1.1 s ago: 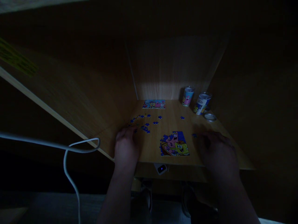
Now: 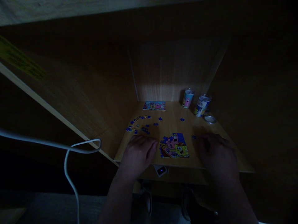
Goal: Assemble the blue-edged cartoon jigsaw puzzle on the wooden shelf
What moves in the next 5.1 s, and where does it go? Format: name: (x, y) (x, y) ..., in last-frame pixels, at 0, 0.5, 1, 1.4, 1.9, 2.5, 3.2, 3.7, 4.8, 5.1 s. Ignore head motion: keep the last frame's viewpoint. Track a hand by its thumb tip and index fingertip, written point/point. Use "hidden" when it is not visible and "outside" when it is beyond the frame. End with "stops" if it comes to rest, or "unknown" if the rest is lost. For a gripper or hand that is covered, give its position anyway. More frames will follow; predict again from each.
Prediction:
small blue jigsaw piece: (156, 124) (156, 124) (156, 124) (156, 124) (156, 124) (155, 132) (153, 143) (154, 143) stops
left hand: (154, 144)/(156, 145) (158, 163)/(161, 149) (149, 158)/(148, 140) (155, 145)/(148, 132) (163, 145)/(157, 128) (165, 134)/(162, 129) (150, 146)/(150, 150) (152, 145)/(151, 145) stops

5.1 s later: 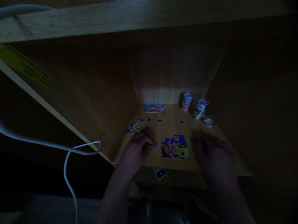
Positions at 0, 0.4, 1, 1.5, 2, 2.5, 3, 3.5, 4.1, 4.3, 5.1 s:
left hand: (151, 145)/(152, 147) (152, 145)/(152, 147) (152, 145)/(152, 147) (152, 145)/(153, 147) (153, 145)/(153, 147) (153, 144)/(151, 147) (148, 139)/(147, 144) (141, 142)/(141, 152) (142, 154)/(141, 170) (141, 154)/(140, 169) (144, 146)/(141, 162)
right hand: (200, 142)/(200, 144) (201, 142)/(200, 143) (200, 142)/(200, 142) (207, 149)/(202, 139) (202, 144)/(200, 140) (200, 143)/(200, 143) (200, 142)/(200, 143) (200, 143)/(199, 143) (200, 143)/(200, 143) (200, 143)/(200, 143) (225, 159)/(213, 163)

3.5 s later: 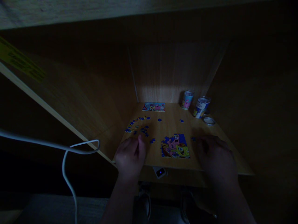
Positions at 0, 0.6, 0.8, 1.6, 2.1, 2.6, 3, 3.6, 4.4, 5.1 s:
left hand: (140, 140)/(140, 151) (141, 153)/(141, 168) (141, 152)/(140, 168) (144, 144)/(141, 161) (143, 144)/(141, 160) (144, 143)/(140, 159) (144, 142)/(141, 158) (144, 137)/(144, 140) (148, 139)/(149, 135) (143, 138)/(142, 138)
right hand: (201, 142)/(200, 142) (201, 142)/(200, 142) (201, 142)/(200, 142) (226, 158)/(214, 162) (218, 151)/(214, 163) (213, 147)/(212, 160) (210, 147)/(211, 160) stops

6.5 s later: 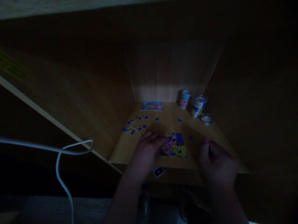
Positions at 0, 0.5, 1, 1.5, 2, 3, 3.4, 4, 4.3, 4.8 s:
small blue jigsaw piece: (167, 138) (167, 138) (168, 137) (169, 137) (169, 135) (169, 134) stops
left hand: (160, 144)/(170, 141) (162, 148)/(168, 147) (166, 149)/(171, 143) (168, 149)/(172, 143) (169, 152)/(172, 139) (171, 153)/(172, 137) (169, 149)/(169, 134) (171, 151)/(171, 136) (171, 149)/(171, 135) (164, 138)/(167, 134)
right hand: (203, 142)/(204, 156) (199, 141)/(200, 152) (199, 141)/(199, 150) (188, 143)/(186, 146) (180, 147)/(179, 149) (179, 147)/(179, 150) (180, 146)/(179, 150) (180, 146)/(178, 149) (180, 146)/(179, 150) (178, 148)/(177, 151)

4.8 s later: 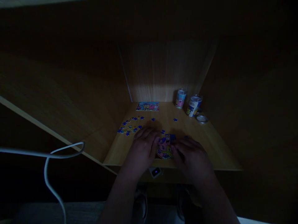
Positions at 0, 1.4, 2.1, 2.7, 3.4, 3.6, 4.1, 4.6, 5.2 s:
small blue jigsaw piece: (163, 132) hidden (151, 139) (158, 141) (161, 140) stops
left hand: (159, 139)/(162, 134) (145, 144)/(146, 142) (149, 140)/(148, 143) (154, 142)/(161, 143) (156, 145)/(163, 145) (157, 145)/(164, 145) (159, 145)/(166, 143) (155, 144)/(163, 141) (156, 143)/(163, 145)

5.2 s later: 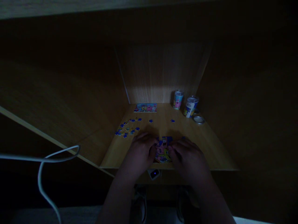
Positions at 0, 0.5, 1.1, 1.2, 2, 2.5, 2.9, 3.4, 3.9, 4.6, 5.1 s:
left hand: (153, 145)/(160, 147) (150, 145)/(156, 150) (132, 151)/(139, 150) (133, 151)/(139, 150) (135, 163)/(140, 165) (133, 160)/(140, 162) (135, 155)/(140, 156) stops
right hand: (170, 149)/(170, 153) (170, 149)/(170, 153) (173, 146)/(173, 149) (175, 145)/(174, 148) (185, 153)/(186, 166) (188, 157)/(187, 169) (187, 156)/(186, 167) (184, 152)/(186, 167) (182, 151)/(186, 166) (182, 150)/(184, 164) (181, 149)/(184, 164)

